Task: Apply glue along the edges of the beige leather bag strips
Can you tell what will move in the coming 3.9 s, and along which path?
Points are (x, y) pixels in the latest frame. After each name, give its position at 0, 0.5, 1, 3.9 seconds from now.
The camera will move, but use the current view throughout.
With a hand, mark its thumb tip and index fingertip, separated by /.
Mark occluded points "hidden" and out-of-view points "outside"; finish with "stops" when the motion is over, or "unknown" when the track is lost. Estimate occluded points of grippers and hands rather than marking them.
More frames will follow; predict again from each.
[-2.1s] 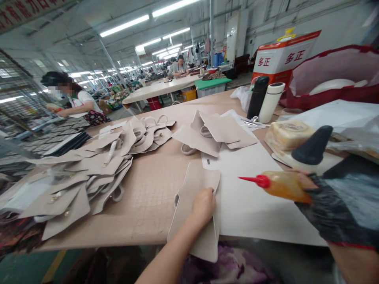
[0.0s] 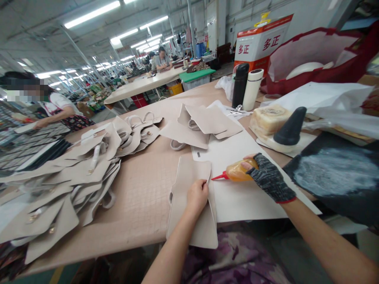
glue squeeze bottle with red nozzle: (239, 171) (245, 185) (250, 205) (232, 209)
beige leather bag panel with handle: (192, 200) (192, 200) (193, 200) (206, 204)
left hand: (205, 184)/(208, 182) (206, 185)/(208, 182) (206, 186)/(209, 183) (189, 201)/(193, 182)
right hand: (244, 162)/(245, 159) (250, 175)/(250, 172) (256, 193)/(255, 190) (237, 187)/(220, 184)

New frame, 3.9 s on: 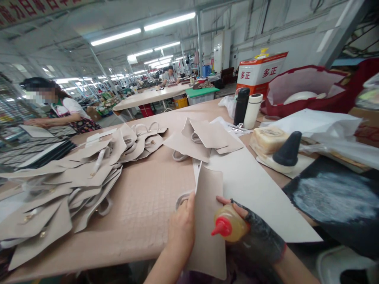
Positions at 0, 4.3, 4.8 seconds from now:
glue squeeze bottle with red nozzle: (231, 224) hidden (243, 203)
beige leather bag panel with handle: (206, 217) (230, 129) (230, 129)
beige leather bag panel with handle: hidden (99, 190) (193, 207)
left hand: (189, 213)/(194, 193) (115, 185)/(121, 184) (206, 210)/(210, 208)

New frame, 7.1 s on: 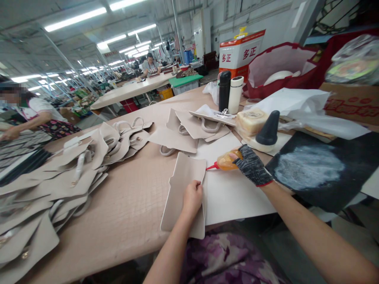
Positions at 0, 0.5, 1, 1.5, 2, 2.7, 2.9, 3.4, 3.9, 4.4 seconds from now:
glue squeeze bottle with red nozzle: (229, 161) (231, 170) (234, 188) (236, 202) (235, 193) (233, 183) (230, 188) (231, 187) (224, 183) (234, 179)
beige leather bag panel with handle: (184, 193) (184, 193) (184, 194) (184, 194) (184, 194) (185, 199) (189, 196) (195, 199) (186, 193) (189, 194)
left hand: (200, 186)/(203, 184) (200, 186)/(203, 185) (200, 186)/(204, 186) (200, 186)/(203, 185) (201, 190)/(204, 189) (173, 195)/(169, 183) (175, 197)/(177, 188) (185, 200)/(189, 186) (202, 201)/(201, 186) (208, 195)/(210, 191)
right hand: (232, 153)/(233, 152) (234, 162)/(235, 161) (237, 178)/(238, 177) (239, 190)/(240, 189) unknown

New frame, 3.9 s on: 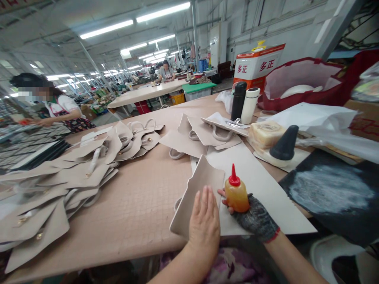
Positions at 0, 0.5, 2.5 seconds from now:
glue squeeze bottle with red nozzle: (236, 194) (247, 191) (236, 200)
beige leather bag panel with handle: (197, 199) (198, 200) (209, 214)
left hand: (212, 209)/(213, 193) (218, 204)/(220, 200) (209, 205)/(212, 190)
right hand: (244, 195)/(229, 189) (247, 193)/(235, 184) (243, 198)/(233, 195)

